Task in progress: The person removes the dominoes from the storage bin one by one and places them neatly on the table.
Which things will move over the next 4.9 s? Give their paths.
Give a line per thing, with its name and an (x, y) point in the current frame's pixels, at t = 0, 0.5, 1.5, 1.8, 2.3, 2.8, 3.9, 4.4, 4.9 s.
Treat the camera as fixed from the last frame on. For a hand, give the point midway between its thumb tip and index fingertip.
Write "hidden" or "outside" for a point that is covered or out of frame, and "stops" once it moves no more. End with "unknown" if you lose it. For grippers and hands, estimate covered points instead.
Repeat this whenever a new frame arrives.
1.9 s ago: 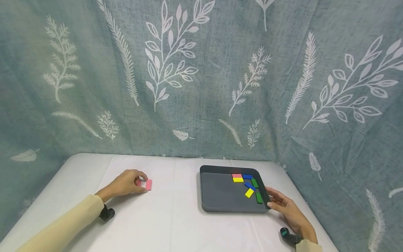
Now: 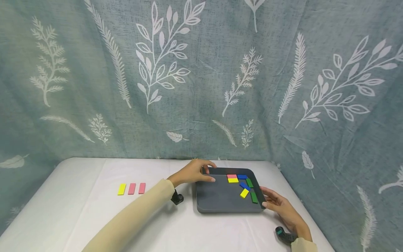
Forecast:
yellow domino: (244, 193) (244, 193) (244, 193) (244, 193) (244, 192) (243, 193) (242, 190) (234, 182) (223, 177)
left hand: (220, 172) (235, 174) (243, 182) (245, 187) (246, 189) (247, 191) (245, 188) (238, 181) (227, 176)

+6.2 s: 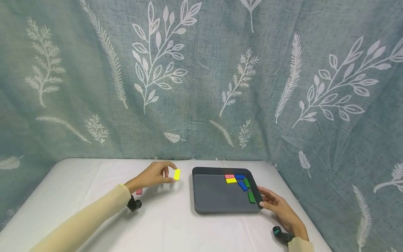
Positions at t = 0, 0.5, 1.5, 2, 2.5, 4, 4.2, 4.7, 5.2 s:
yellow domino: (177, 174) (166, 179) (150, 188) stops
left hand: (182, 173) (172, 177) (156, 186) (155, 186) (171, 176) (229, 169) (232, 172) (231, 175) (232, 179)

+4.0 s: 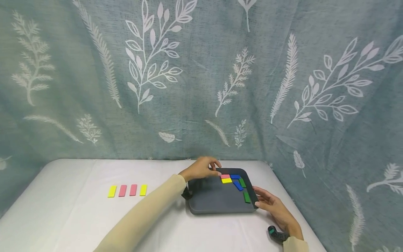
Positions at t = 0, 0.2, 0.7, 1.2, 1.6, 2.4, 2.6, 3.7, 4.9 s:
yellow domino: (227, 181) (227, 181) (227, 181) (227, 180) (228, 183) (228, 184) (230, 186) (235, 191) (237, 195)
left hand: (225, 169) (227, 172) (227, 175) (228, 179) (231, 181) (234, 184) (233, 185) (234, 190) (240, 193)

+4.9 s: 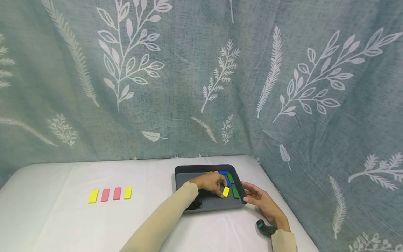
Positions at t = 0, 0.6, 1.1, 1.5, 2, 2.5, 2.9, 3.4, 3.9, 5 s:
yellow domino: (226, 192) (224, 186) (214, 179) (202, 176) (191, 174) (175, 174) (163, 177) (150, 184) (143, 188) (138, 192)
left hand: (228, 190) (227, 184) (218, 177) (206, 175) (195, 173) (180, 174) (168, 176) (155, 182) (149, 187) (156, 172)

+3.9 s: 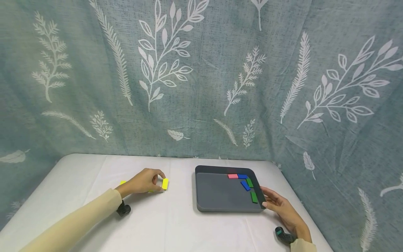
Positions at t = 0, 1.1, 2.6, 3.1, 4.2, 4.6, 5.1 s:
left hand: (171, 182) (179, 169) (233, 171) (237, 173) (238, 179) (238, 181) (236, 181)

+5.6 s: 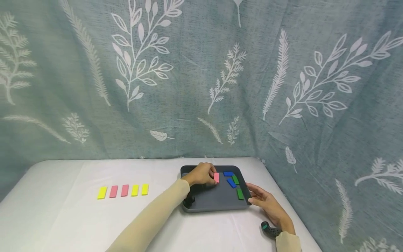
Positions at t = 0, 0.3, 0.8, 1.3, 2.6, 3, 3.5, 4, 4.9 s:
pink domino: (217, 178) (214, 174) (208, 171) (183, 176) (119, 201) (107, 207) (98, 211) (96, 211) (98, 208)
left hand: (220, 176) (218, 173) (212, 171) (188, 175) (127, 198) (115, 203) (108, 207) (106, 208) (152, 180)

